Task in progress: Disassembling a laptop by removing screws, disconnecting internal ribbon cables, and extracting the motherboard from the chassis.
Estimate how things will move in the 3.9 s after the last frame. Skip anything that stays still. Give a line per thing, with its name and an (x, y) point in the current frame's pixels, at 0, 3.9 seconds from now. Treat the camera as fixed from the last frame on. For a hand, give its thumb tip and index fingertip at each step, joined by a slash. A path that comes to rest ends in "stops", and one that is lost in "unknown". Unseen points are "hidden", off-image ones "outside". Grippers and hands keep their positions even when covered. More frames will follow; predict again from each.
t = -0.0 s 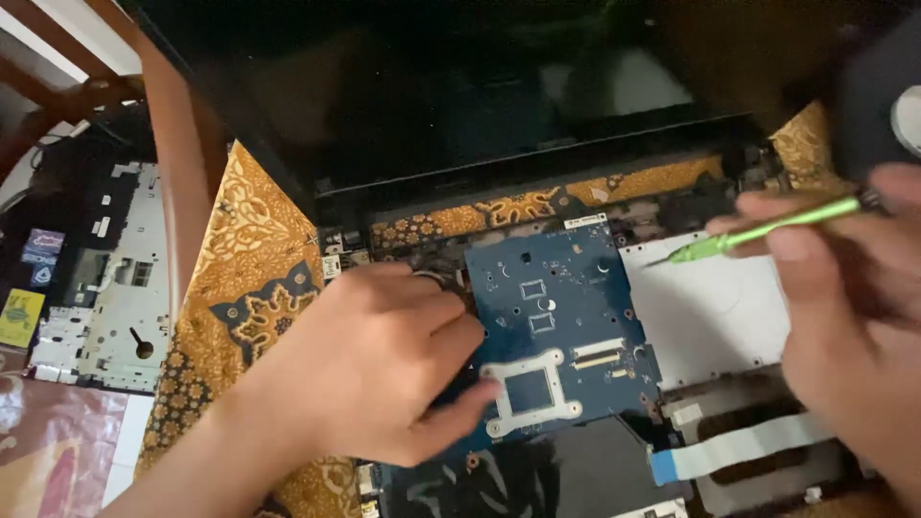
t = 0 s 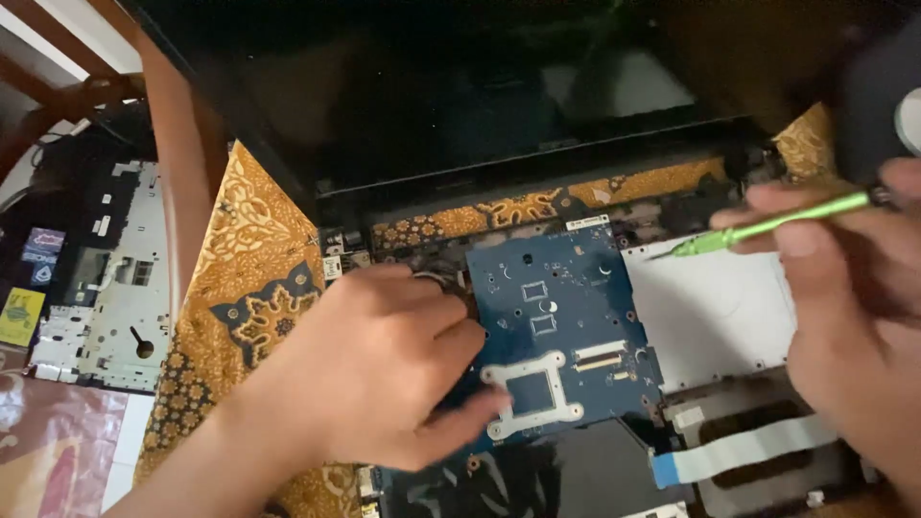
green precision screwdriver: (767, 226) (775, 255)
left hand: (506, 398)/(442, 372) (415, 475)/(405, 420)
right hand: (779, 233)/(753, 197) (747, 368)/(703, 335)

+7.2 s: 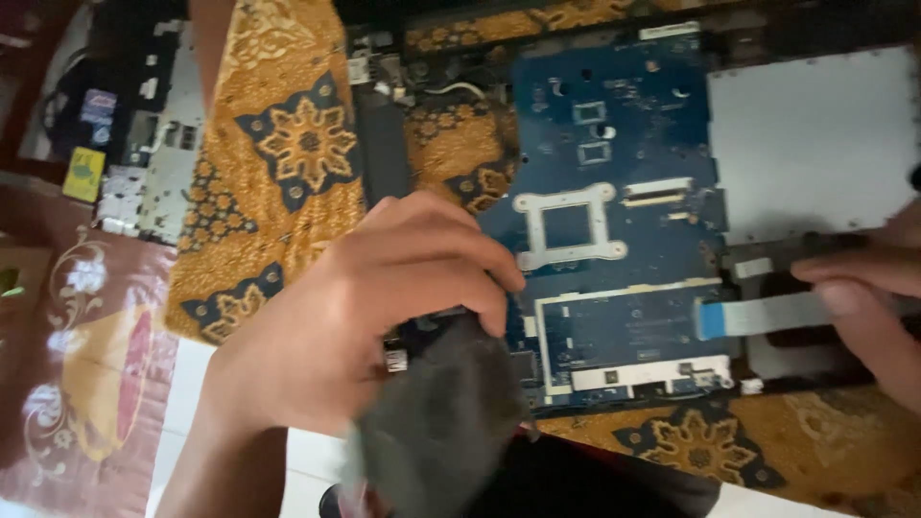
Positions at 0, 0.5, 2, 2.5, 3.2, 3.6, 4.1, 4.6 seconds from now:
green precision screwdriver: hidden outside (835, 238) (835, 272) (897, 331) (899, 379) (842, 423) (847, 413)
black plastic insulating sheet: (439, 410) (605, 346) (543, 363) (646, 335) (575, 312) stops
left hand: (483, 397)/(500, 337) (595, 348)/(664, 299) (424, 271)/(495, 313) (646, 370)/(683, 350) (655, 346)/(672, 343) (687, 398)/(678, 389) (674, 422)/(701, 396) (662, 415)/(692, 391)
right hand: (820, 291)/(798, 270) (800, 311)/(780, 268) (767, 323)/(738, 268) (747, 360)/(740, 282) (857, 344)/(799, 337) (786, 394)/(786, 377) (717, 443)/(695, 382) (720, 428)/(696, 377)

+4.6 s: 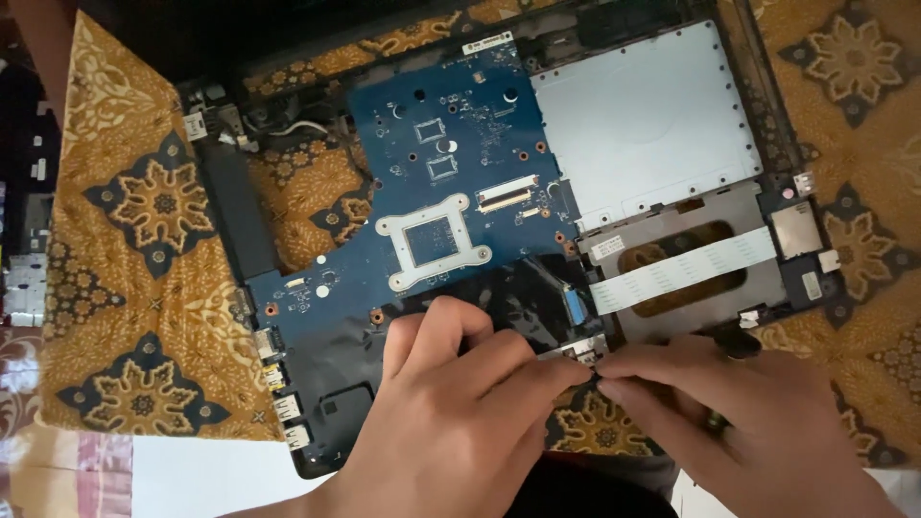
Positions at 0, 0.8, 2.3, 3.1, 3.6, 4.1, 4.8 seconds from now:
green precision screwdriver: (731, 363) (718, 373) (714, 337) (720, 344) (760, 337) (755, 335) (750, 330)
left hand: (559, 404)/(582, 373) (552, 397)/(579, 372) (567, 407)/(577, 376) (569, 391)/(576, 365) (588, 417)/(593, 378) (621, 443)/(614, 413) (597, 387)/(603, 383)
right hand: (629, 401)/(603, 356) (618, 405)/(591, 359) (694, 358)/(694, 316) (698, 366)/(706, 315) (734, 345)/(759, 298) (734, 343)/(757, 300) (729, 334)/(750, 293)

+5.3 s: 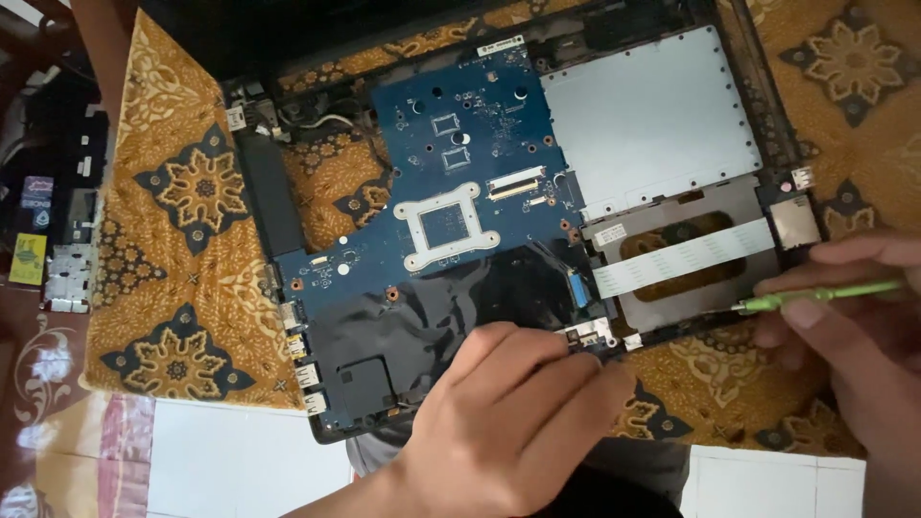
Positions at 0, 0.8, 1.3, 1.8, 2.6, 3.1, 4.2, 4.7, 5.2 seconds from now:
green precision screwdriver: (817, 295) (810, 289) (809, 289) (828, 275) (698, 70) (652, 62) outside outside outside
left hand: (628, 440)/(637, 375) (602, 372)/(618, 360) (609, 418)/(615, 360) (593, 396)/(569, 369) (467, 109)/(488, 96) (454, 113)/(469, 93) (397, 61)/(409, 73) (394, 59)/(410, 73) (398, 61)/(416, 70)
right hand: (791, 297)/(819, 252) (787, 287)/(817, 246) (783, 290)/(813, 247) (795, 272)/(770, 270) (623, 133)/(622, 99) (608, 124)/outside (561, 32)/outside (545, 41)/outside (566, 14)/outside

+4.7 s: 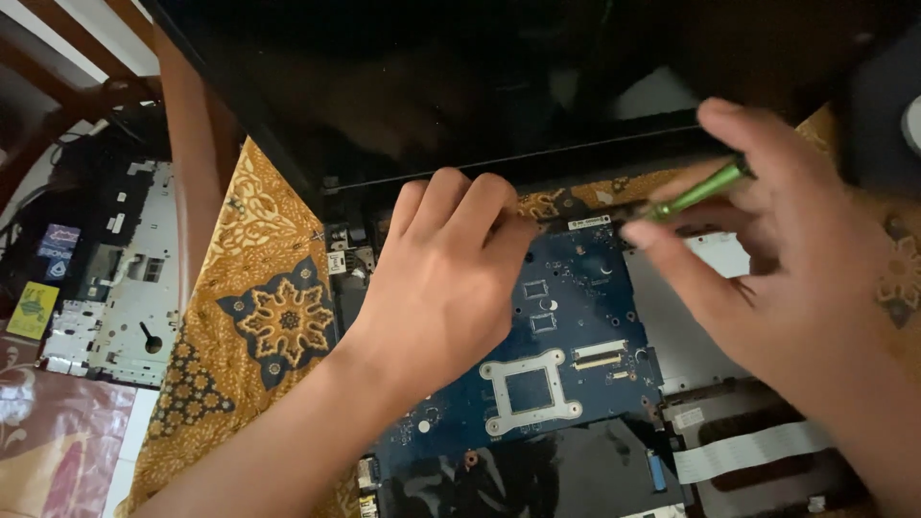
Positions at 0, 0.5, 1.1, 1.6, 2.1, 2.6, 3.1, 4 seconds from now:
green precision screwdriver: (691, 196) (699, 191) (698, 186) (689, 199) (691, 192) (693, 185) (692, 185) (744, 155)
left hand: (496, 232)/(508, 243) (500, 233)/(513, 240) (490, 237)/(518, 239) (488, 239)/(521, 236) (357, 154)/(437, 169) (283, 170)/(370, 200) (351, 214)/(401, 222) (366, 215)/(416, 231)
right hand: (641, 240)/(702, 113) (663, 221)/(725, 109) (646, 220)/(714, 113) (630, 241)/(726, 117) (661, 222)/(742, 108) (682, 227)/(737, 97) (660, 232)/(728, 111) (695, 198)/(697, 175)

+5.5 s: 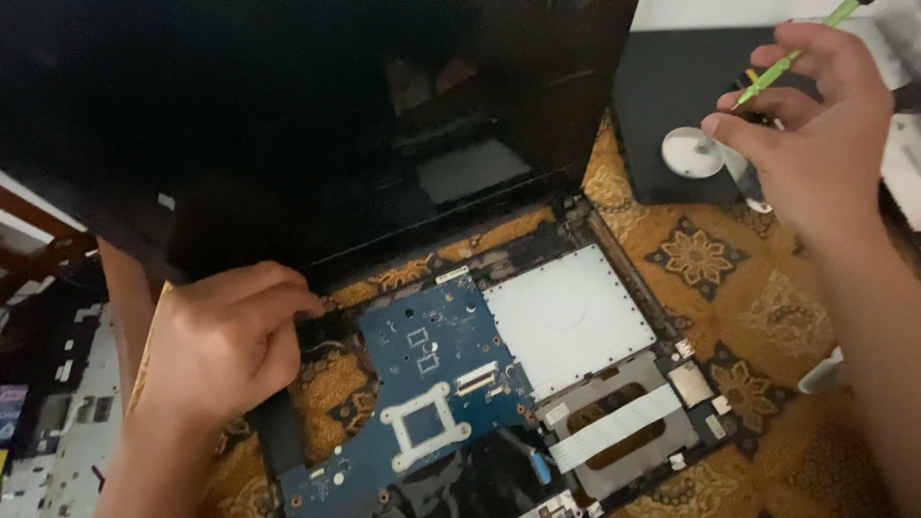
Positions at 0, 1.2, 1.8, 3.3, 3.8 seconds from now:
blue laptop motherboard: (423, 426) (423, 426) (421, 420) (413, 427) (444, 420)
left hand: (277, 306)/(320, 312) (317, 332)/(351, 321) (323, 335)/(368, 308) (357, 329)/(362, 319) (362, 312)/(365, 334)
right hand: (719, 116)/(775, 35) (661, 318)/(659, 312) (513, 366)/(539, 355) (527, 337)/(532, 344) (561, 330)/(558, 321)

